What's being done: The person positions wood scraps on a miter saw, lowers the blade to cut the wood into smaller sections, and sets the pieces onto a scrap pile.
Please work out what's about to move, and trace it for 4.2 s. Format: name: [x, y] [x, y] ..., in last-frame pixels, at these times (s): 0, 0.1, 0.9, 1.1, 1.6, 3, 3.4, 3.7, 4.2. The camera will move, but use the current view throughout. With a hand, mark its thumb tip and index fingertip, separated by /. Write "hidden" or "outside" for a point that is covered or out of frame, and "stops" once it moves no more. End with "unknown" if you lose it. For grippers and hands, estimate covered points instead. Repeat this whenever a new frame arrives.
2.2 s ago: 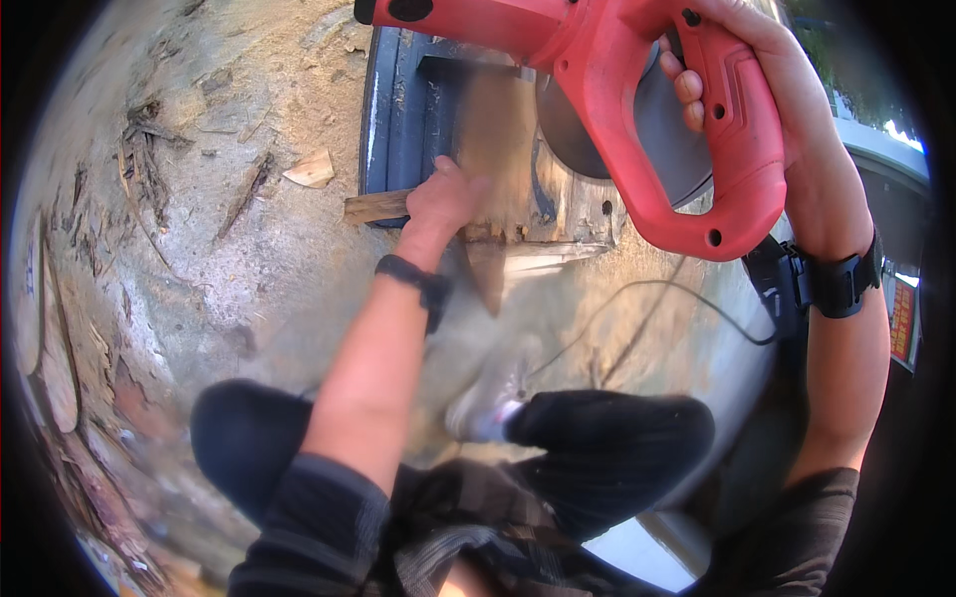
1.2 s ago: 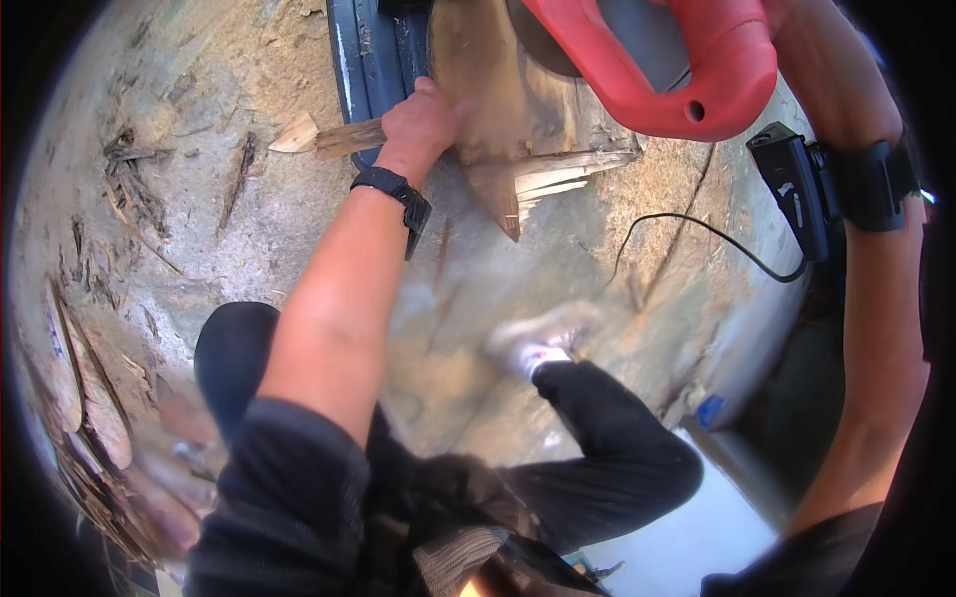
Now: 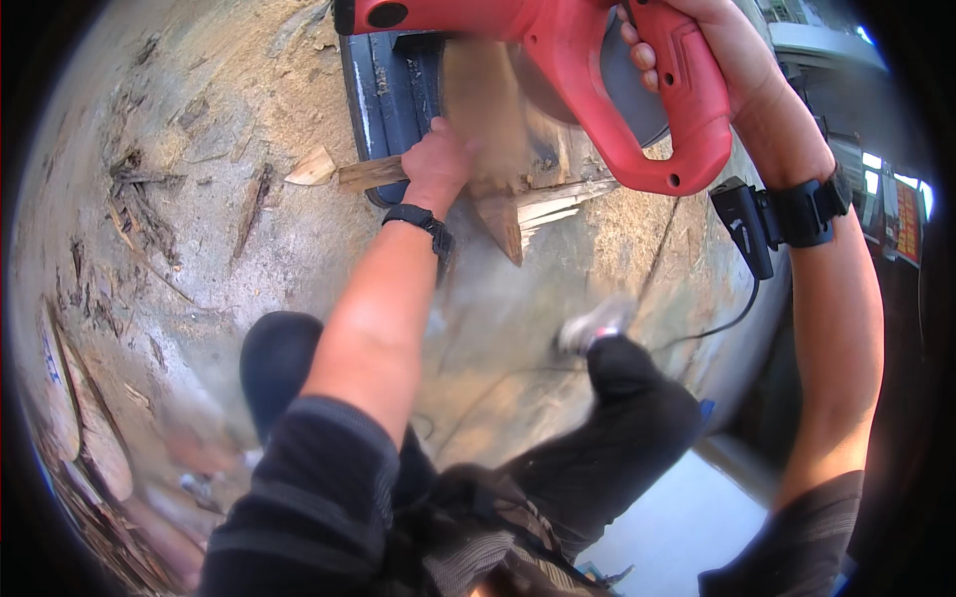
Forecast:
red miter saw head: [575, 45] [562, 40] [549, 59] [550, 63] [536, 62] [501, 84] [539, 40] outside outside
wide wooden board with holes: [508, 134] [498, 134] [494, 145] [496, 145] [495, 149] [470, 154] [495, 151] [516, 121] [532, 138]
right hand: outside outside [619, 10]/[595, 41] [604, 17]/[593, 54] [587, 47]/[587, 91] [507, 151]/[513, 127] [605, 41]/[577, 73] [869, 156]/[814, 115] [659, 308]/[652, 307]

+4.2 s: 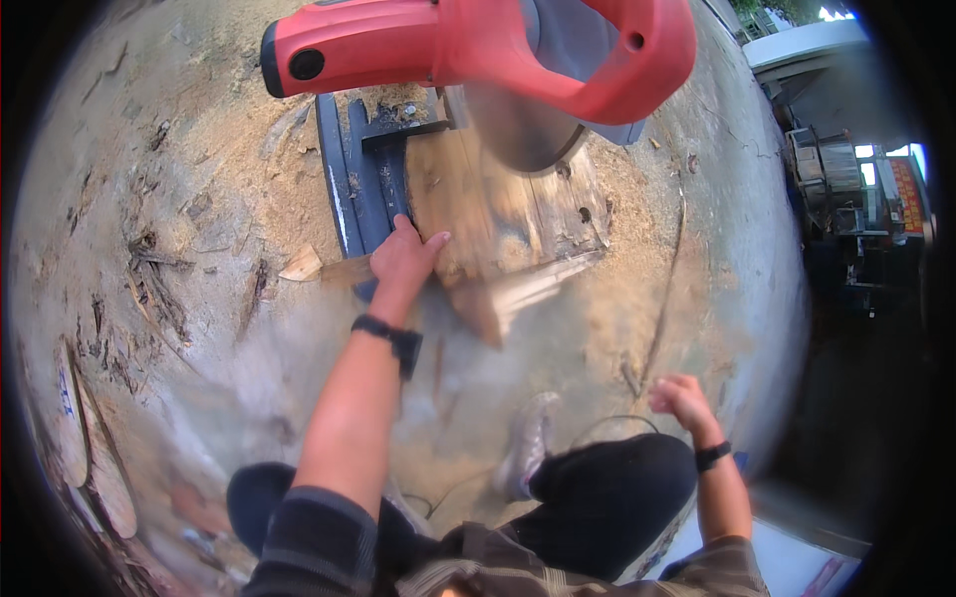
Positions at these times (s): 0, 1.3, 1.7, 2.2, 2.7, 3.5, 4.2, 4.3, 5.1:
wide wooden board with holes: [500, 224] [558, 257] [582, 254] [575, 251] [593, 259] [473, 320] [421, 272] [425, 266] [428, 250]
left hand: [441, 234]/[401, 232] [567, 350]/[570, 345] [478, 315]/[476, 287] [354, 298]/[365, 289] [385, 276]/[375, 258] [353, 318]/[326, 312] [318, 322]/[304, 334] [321, 319]/[307, 332] [323, 304]/[309, 312]
right hand: [655, 376]/[649, 375] [594, 342]/[556, 321] [615, 320]/[605, 302] [610, 322]/[601, 302] [642, 330]/[630, 307] [591, 325]/[560, 295] [526, 304]/[515, 297] [527, 296]/[518, 289] [533, 266]/[529, 246]

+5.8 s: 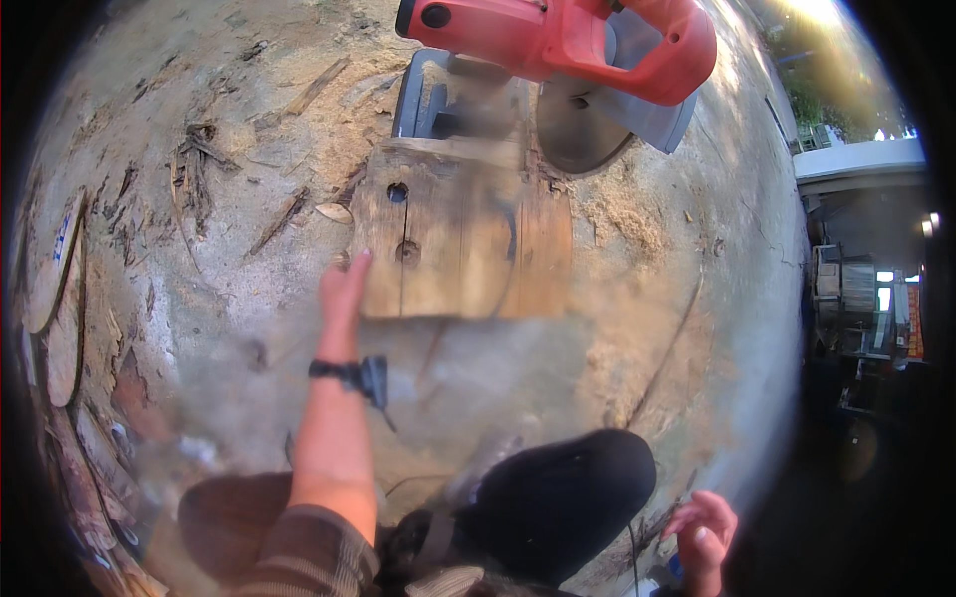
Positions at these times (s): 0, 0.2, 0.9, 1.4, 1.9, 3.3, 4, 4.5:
red miter saw head: [583, 52] [583, 52] [569, 36] [545, 71] [548, 73] [528, 127] [539, 121] [534, 102]
wide wooden board with holes: [463, 231] [452, 229] [457, 232] [451, 234] [454, 234] [446, 229] [443, 227] [458, 225]
left hand: [362, 254]/[352, 265] [356, 248]/[351, 261] [364, 251]/[357, 269] [362, 252]/[350, 268] [363, 249]/[343, 264] [366, 237]/[343, 261] [371, 235]/[348, 253] [390, 234]/[363, 249]
right hand: [699, 523]/[697, 484] [722, 520]/[707, 441] outside/[663, 2] [631, 41]/[589, 51] [600, 23]/[580, 37] [569, 127]/[565, 117] [585, 105]/[575, 104] [575, 8]/[533, 23]

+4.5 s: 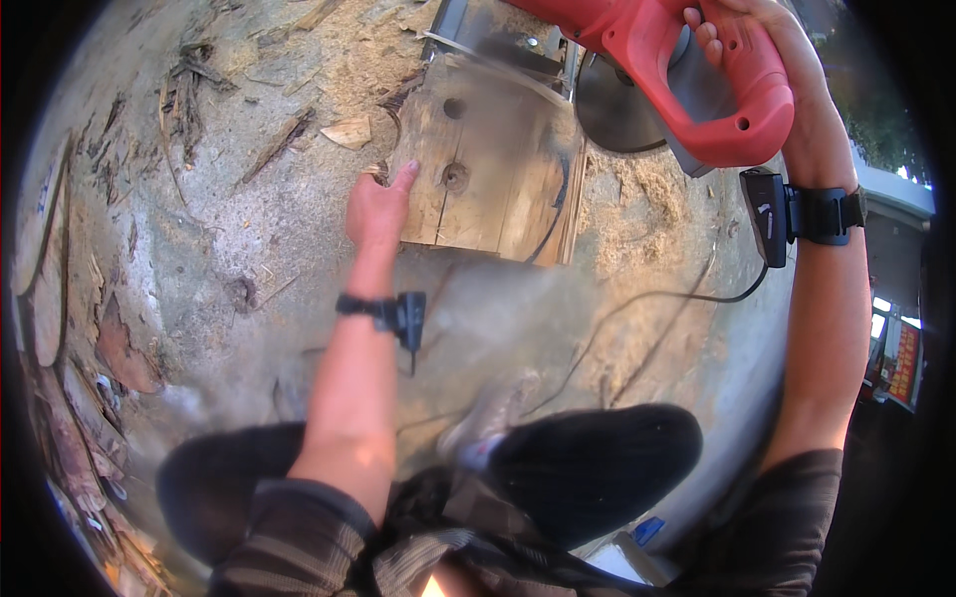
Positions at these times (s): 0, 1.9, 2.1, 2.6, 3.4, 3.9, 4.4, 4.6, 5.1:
red miter saw head: [642, 45] [617, 63] [615, 70] [595, 80] [645, 38] [620, 54] [612, 67] [608, 67] [588, 77]
wide wooden board with holes: [490, 164] [515, 161] [515, 162] [504, 164] [541, 181] [541, 186] [541, 185] [541, 185] [517, 192]
left hand: [413, 166]/[379, 180] [465, 168]/[425, 176] [469, 168]/[428, 171] [466, 166]/[428, 171] [510, 202]/[473, 201] [513, 204]/[478, 205] [520, 204]/[487, 201] [521, 204]/[487, 203] [516, 202]/[483, 196]
right hand: outside [695, 32]/[670, 32] [685, 44]/[663, 48] [631, 85]/[624, 76] [736, 0]/outside [717, 15]/[682, 15] [670, 49]/[653, 49] [660, 64]/[644, 60] [620, 100]/[623, 86]

